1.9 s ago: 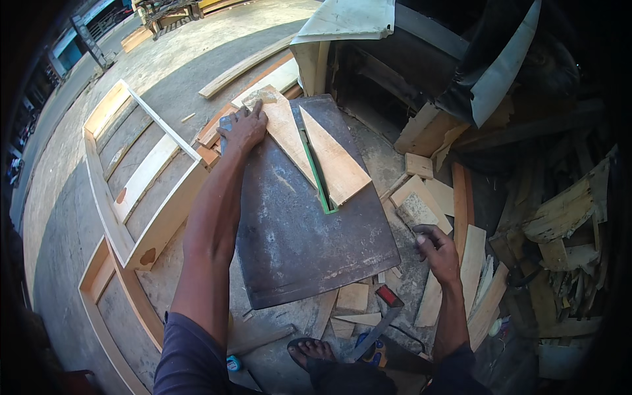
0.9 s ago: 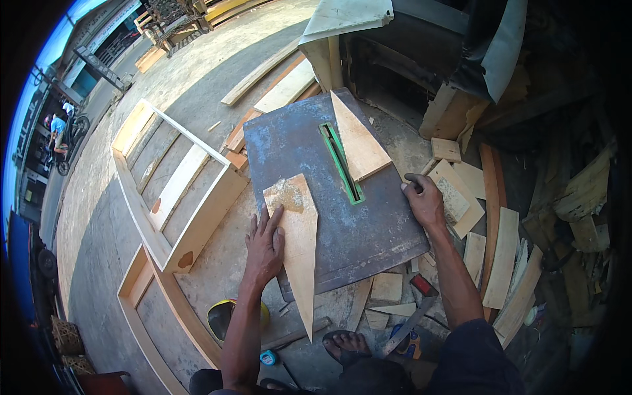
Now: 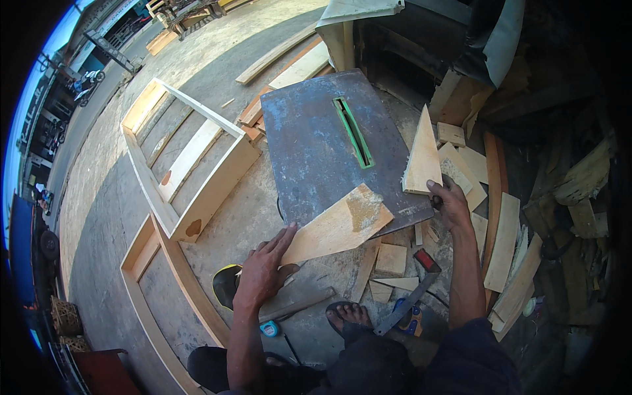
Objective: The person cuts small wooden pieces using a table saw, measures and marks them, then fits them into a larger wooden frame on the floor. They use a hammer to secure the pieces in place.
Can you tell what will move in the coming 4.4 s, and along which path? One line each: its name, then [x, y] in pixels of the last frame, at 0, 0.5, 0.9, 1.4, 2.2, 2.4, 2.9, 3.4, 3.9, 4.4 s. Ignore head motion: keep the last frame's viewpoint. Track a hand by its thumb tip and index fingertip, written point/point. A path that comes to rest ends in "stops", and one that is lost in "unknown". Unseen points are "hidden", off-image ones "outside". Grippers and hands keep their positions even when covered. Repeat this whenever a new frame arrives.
long tapered wooden piece: [338, 224] [339, 232] [338, 234] [338, 232] [323, 245] [325, 247] [321, 239] [321, 240] [324, 242] [384, 216]
short triangular wooden wedge: [423, 160] [403, 274] [401, 277] [350, 269] [324, 234] [326, 236] [323, 229] [321, 229] [325, 229] [333, 239]
left hand: [296, 268]/[293, 229] [298, 267]/[291, 228] [297, 257]/[291, 222] [242, 241]/[245, 230] [256, 245]/[253, 230] [254, 244]/[257, 234] [260, 240]/[260, 231] [261, 238]/[263, 230] [255, 239]/[248, 225] [335, 259]/[335, 221]
right hand: [433, 179]/[434, 176] [427, 305]/[431, 297] [439, 306]/[439, 298] [394, 270]/[388, 253] [365, 259]/[346, 218] [365, 259]/[344, 219] [368, 253]/[345, 212] [371, 252]/[347, 210] [366, 255]/[341, 214] [345, 260]/[348, 212]

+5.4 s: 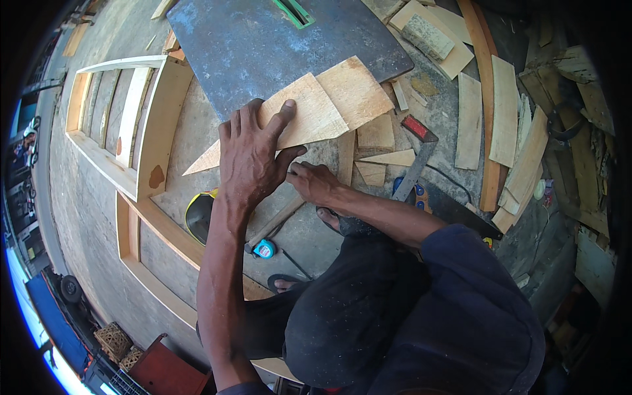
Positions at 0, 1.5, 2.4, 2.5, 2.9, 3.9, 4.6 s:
long tapered wooden piece: [346, 97] [304, 104] [310, 67] [307, 61] [300, 58] [312, 102] [306, 93]
short triangular wooden wedge: [291, 118] [281, 122] [283, 77] [280, 70] [273, 60] [267, 112] [167, 211]
left hand: [297, 152]/[289, 103] [281, 153]/[277, 105] [287, 107]/[277, 63] [284, 99]/[275, 55] [280, 91]/[271, 47] [272, 147]/[258, 94] [192, 230]/[151, 205]
right hand: [296, 183]/[294, 178] [413, 259]/[415, 252] [373, 224]/[374, 220] [378, 194]/[376, 188] [369, 54]/[369, 34] [388, 132]/[392, 106] [387, 177]/[381, 164]

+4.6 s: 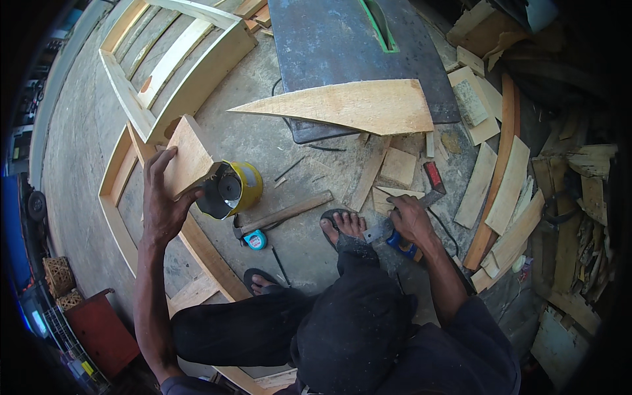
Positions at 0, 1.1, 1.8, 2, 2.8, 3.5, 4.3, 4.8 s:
long tapered wooden piece: [351, 106] [351, 106] [390, 114] [390, 113] [390, 113] [392, 108] [369, 100] [339, 111]
short triangular wooden wedge: [188, 158] [359, 101] [349, 102] [347, 102] [347, 101] [342, 101] [330, 106] [236, 58]
dark green pencil: [280, 267] hidden hidden hidden hidden [426, 176] [435, 108] [402, 237]
left hand: [203, 189]/[175, 144] [370, 141]/[388, 95] [356, 137]/[372, 91] [355, 137]/[369, 90] [352, 138]/[367, 89] [342, 135]/[354, 89] [330, 139]/[342, 95] [246, 97]/[222, 57]
right hand: [395, 210]/[394, 197] [368, 239]/[372, 231] [362, 246]/[368, 239] [363, 246]/[368, 239] [362, 245]/[367, 239] [415, 194]/[420, 186] [407, 107]/[407, 111] [390, 238]/[394, 243]

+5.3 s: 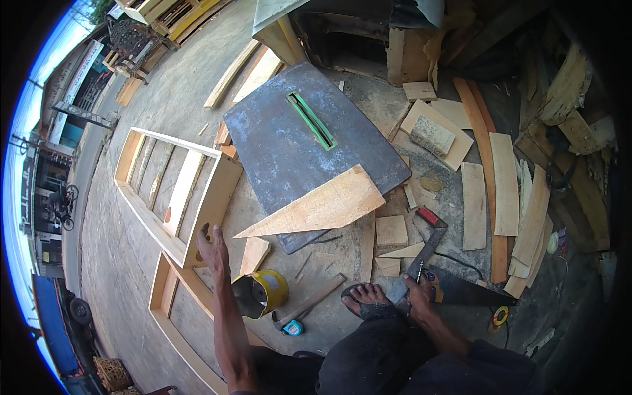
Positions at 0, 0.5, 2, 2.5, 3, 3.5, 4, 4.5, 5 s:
long tapered wooden piece: [324, 205] [324, 205] [322, 210] [321, 210] [325, 210] [328, 208] [322, 198] [325, 170] [322, 167]
try square with red handle: [426, 252] [352, 197] [341, 222] [340, 224] [339, 225] [340, 225] [445, 192] [457, 235] [456, 233]
dark green pencil: [420, 272] [402, 273] [408, 219] [360, 186] [359, 187] [399, 249] [469, 246] [463, 268] [461, 267]
left hand: [216, 226]/[206, 224] [264, 305]/[245, 273] [334, 243]/[327, 195] [336, 242]/[329, 194] [337, 241]/[328, 195] [337, 241]/[328, 194] [327, 231]/[302, 188] [329, 196]/[308, 160] [327, 192]/[306, 157]
right hand: [407, 273]/[408, 275] [382, 272]/[380, 273] [390, 210]/[390, 214] [347, 188]/[349, 186] [346, 184]/[347, 182] [384, 243]/[391, 245] [459, 236]/[449, 244] [461, 266]/[466, 264] [459, 270]/[465, 264]

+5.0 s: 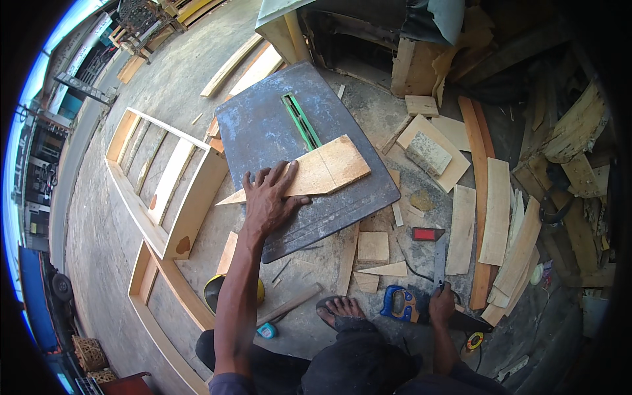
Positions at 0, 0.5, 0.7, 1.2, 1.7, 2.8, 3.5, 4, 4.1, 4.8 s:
long tapered wooden piece: [310, 174] [308, 170] [308, 169] [305, 163] [300, 157] [284, 146] [179, 215] [229, 370] [235, 365] [239, 363]
try square with red handle: [439, 257] [438, 257] [439, 256] [438, 256] [438, 257] [437, 261] [420, 258] stops
dark green pencil: [440, 288] [441, 289] [441, 288] [441, 288] [442, 288] [446, 288] [457, 271] [363, 262] [332, 278] [278, 310]
left hand: [311, 203]/[294, 163] [310, 199]/[292, 160] [309, 197]/[293, 158] [306, 191]/[290, 153] [303, 182]/[288, 145] [299, 166]/[285, 133] [191, 230]/[171, 206] [234, 374]/[227, 362] [238, 370]/[235, 359] [246, 365]/[246, 354]
right hand: [439, 290]/[445, 285] [439, 290]/[445, 285] [439, 290]/[445, 284] [440, 289]/[446, 285] [439, 289]/[446, 285] [443, 288]/[449, 285] [456, 275]/[463, 265] [363, 268]/[357, 256] [333, 281]/[325, 273] [284, 316]/[276, 310]

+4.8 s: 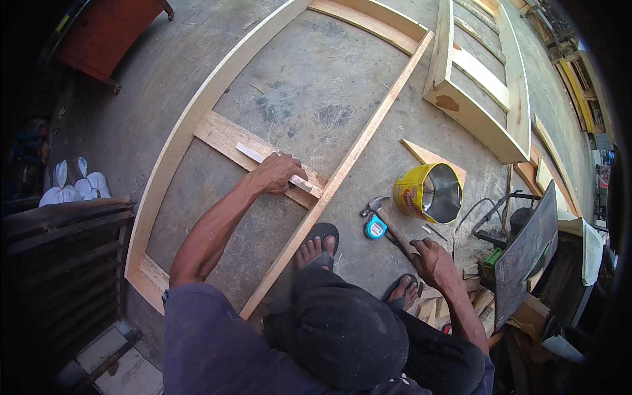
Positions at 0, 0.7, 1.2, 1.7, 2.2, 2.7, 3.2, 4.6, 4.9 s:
long tapered wooden piece: [281, 170] [384, 182] [497, 231] [475, 217] [491, 247] [498, 285] hidden [518, 269] [519, 268]
dark green pencil: [420, 251] [415, 253] [401, 279] [410, 273] hidden hidden hidden hidden hidden
left hand: [283, 182]/[301, 180] [378, 209]/[374, 172] [506, 247]/[488, 218] [490, 233]/[476, 198] [489, 272]/[503, 255] [486, 291]/[502, 272] unknown
right hand: [415, 258]/[414, 244] [411, 257]/[414, 246] [399, 282]/[401, 272] [407, 277]/[412, 267] [482, 289]/[475, 272] [481, 305]/[476, 291] [386, 283]/[382, 272] [377, 287]/[377, 278] [370, 279]/[381, 264]

